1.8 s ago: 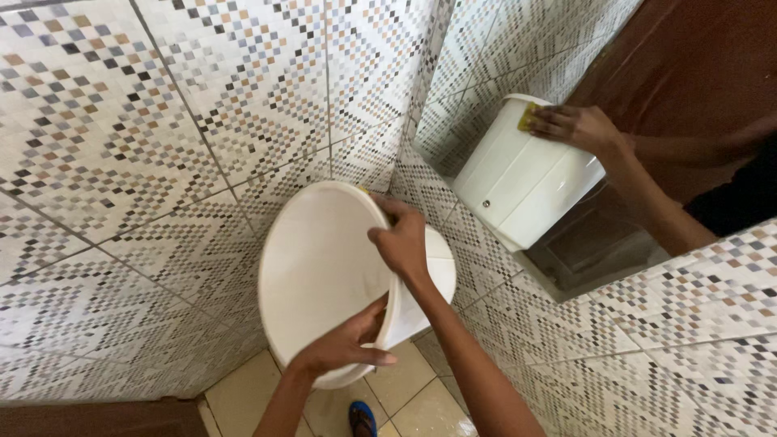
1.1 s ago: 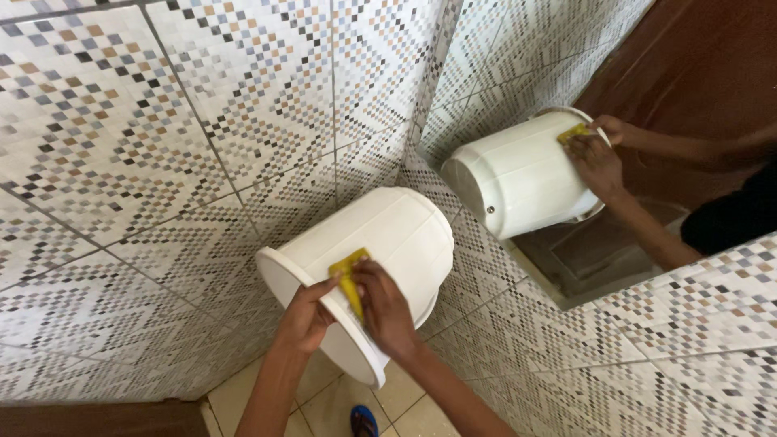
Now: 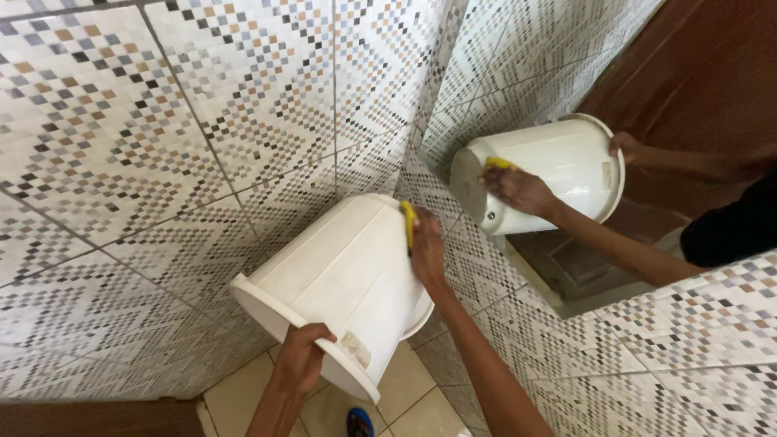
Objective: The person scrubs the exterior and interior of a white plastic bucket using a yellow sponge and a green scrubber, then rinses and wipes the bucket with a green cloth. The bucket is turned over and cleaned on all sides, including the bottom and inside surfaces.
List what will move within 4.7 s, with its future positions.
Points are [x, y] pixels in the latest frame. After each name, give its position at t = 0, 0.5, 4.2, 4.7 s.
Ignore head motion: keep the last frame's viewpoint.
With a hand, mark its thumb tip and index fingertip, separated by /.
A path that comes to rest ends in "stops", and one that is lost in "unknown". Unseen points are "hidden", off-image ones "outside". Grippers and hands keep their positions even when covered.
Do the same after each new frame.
yellow sponge: [409, 223] [401, 234] [384, 290] [379, 235]
right hand: [420, 220]/[416, 206] [413, 233]/[405, 227] [382, 274]/[387, 276] [382, 251]/[386, 238]

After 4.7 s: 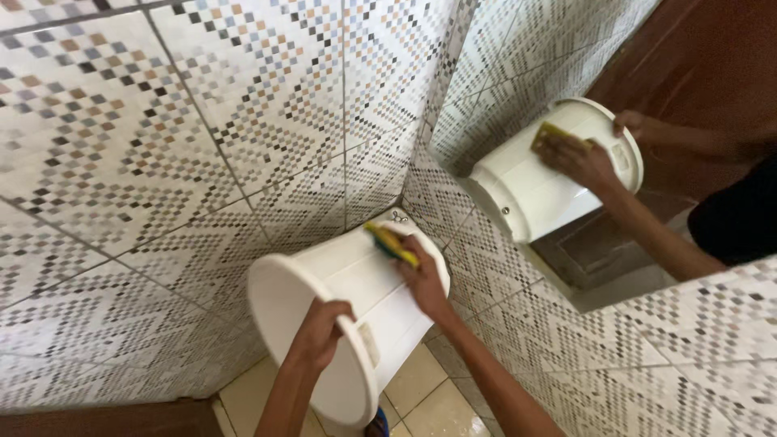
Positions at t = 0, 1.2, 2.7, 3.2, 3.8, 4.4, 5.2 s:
white plastic bucket: [350, 311] [381, 322] [388, 319] [390, 315] [367, 309] [373, 311] [382, 323]
yellow sponge: [391, 244] [334, 274] [387, 229] [389, 279] [420, 250] [381, 271] [375, 273]
left hand: [349, 314]/[347, 294] [359, 340]/[364, 297] [436, 366]/[433, 310] [372, 250]/[385, 253] [371, 303]/[367, 272] [371, 315]/[366, 280] [371, 322]/[368, 287]
right hand: [394, 260]/[398, 247] [338, 280]/[330, 259] [394, 262]/[389, 236] [390, 328]/[379, 282] [420, 265]/[421, 237] [402, 271]/[395, 250] [389, 290]/[378, 268]

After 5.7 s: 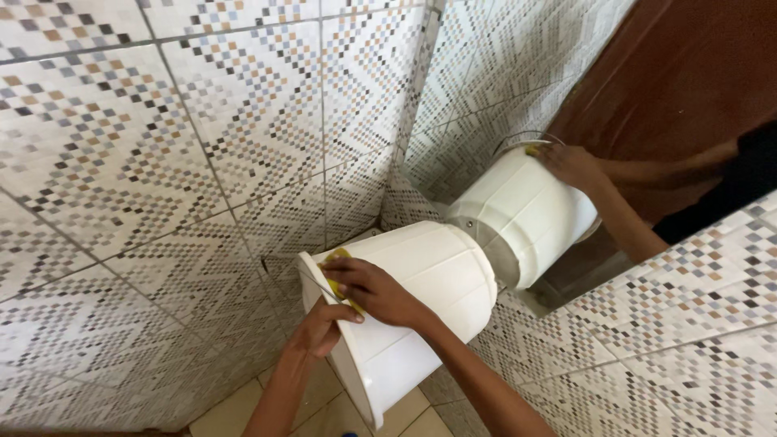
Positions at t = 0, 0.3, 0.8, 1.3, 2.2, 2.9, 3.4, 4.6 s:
white plastic bucket: [398, 308] [402, 316] [381, 307] [389, 326] [341, 287] [343, 303] [348, 315] [350, 315]
yellow sponge: [339, 272] [343, 285] [336, 275] [363, 271] [370, 255] [353, 283] [353, 281] [368, 263]
left hand: [356, 318]/[355, 277] [365, 318]/[368, 290] [370, 328]/[367, 293] [366, 332]/[372, 316] [309, 379]/[319, 392] [293, 269]/[323, 271] [313, 290]/[324, 284] [342, 324]/[345, 296]
right hand: [343, 288]/[325, 274] [332, 273]/[319, 256] [325, 256]/[312, 256] [331, 291]/[324, 265] [356, 282]/[353, 239] [335, 310]/[328, 270] [364, 296]/[355, 282] [379, 264]/[368, 252]

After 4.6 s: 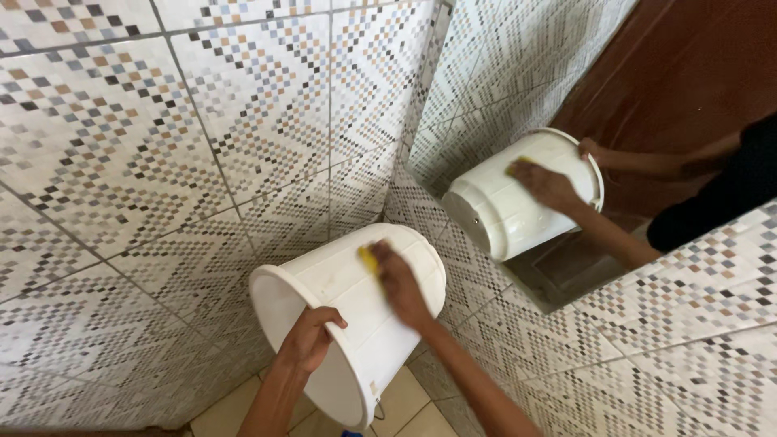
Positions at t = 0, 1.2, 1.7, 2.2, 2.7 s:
white plastic bucket: [350, 313] [376, 300] [347, 314] [351, 316] [358, 305]
yellow sponge: [369, 260] [304, 284] [410, 250] [420, 245] [428, 221]
left hand: [342, 323]/[344, 294] [331, 329]/[335, 290] [332, 358]/[331, 320] [316, 367]/[319, 341] [309, 347]/[316, 332]
right hand: [380, 262]/[369, 249] [313, 301]/[300, 277] [410, 246]/[411, 233] [412, 233]/[415, 240] [407, 229]/[425, 227]

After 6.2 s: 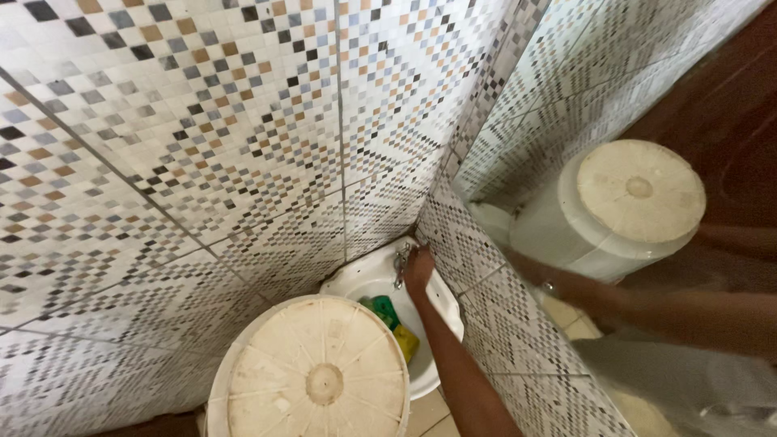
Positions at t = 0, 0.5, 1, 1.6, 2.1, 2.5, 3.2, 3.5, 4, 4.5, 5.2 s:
white plastic bucket: hidden hidden [324, 367] [333, 371] [334, 354] [342, 348] [340, 342] [352, 339] [362, 364] [367, 357] [371, 355]
green scrub brush: [382, 311] [383, 309] [412, 306] [352, 352] [330, 320] [345, 311] [357, 263] [368, 270] [378, 276] [416, 282] [426, 282]
right hand: [400, 252]/[409, 253] [383, 320]/[394, 315] [417, 307]/[423, 298] [362, 365]/[364, 321] [340, 337]/[332, 296] [354, 326]/[355, 288] [354, 270]/[365, 240] [364, 281]/[375, 248] [374, 291]/[382, 254] [406, 297]/[421, 260] [420, 292]/[430, 263]

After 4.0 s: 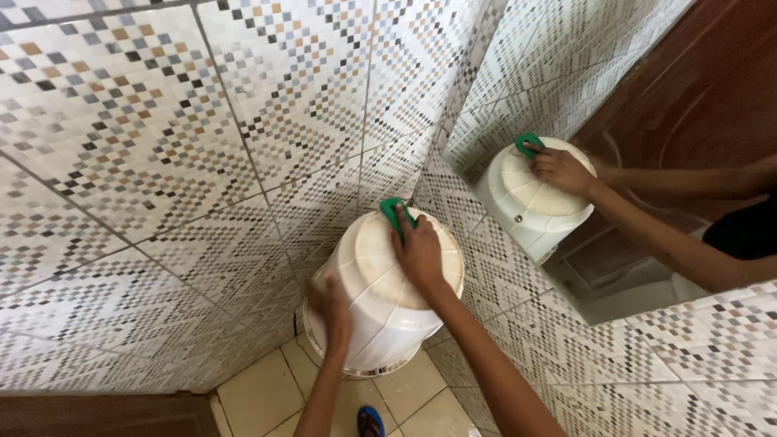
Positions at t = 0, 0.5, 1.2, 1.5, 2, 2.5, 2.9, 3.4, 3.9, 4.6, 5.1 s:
green scrub brush: [398, 216] [428, 220] [435, 220] [424, 280] [423, 277] [425, 308] [419, 307] [429, 273] [439, 265] [418, 256] [420, 256]
left hand: [333, 278]/[314, 277] [360, 245]/[353, 232] [360, 250]/[354, 234] [357, 251]/[351, 234] [357, 251]/[351, 234] [359, 249]/[353, 232] [365, 244]/[359, 226] [371, 240]/[366, 222] [372, 235]/[365, 216] [381, 225]/[377, 213] [381, 224]/[378, 211]
right hand: [393, 233]/[400, 204] [419, 237]/[430, 208] [429, 234]/[437, 210] [418, 296]/[430, 267] [414, 293]/[427, 264] [416, 321]/[427, 288] [417, 320]/[420, 286] [426, 291]/[429, 260] [435, 283]/[439, 253] [426, 274]/[427, 248] [425, 273]/[429, 247]

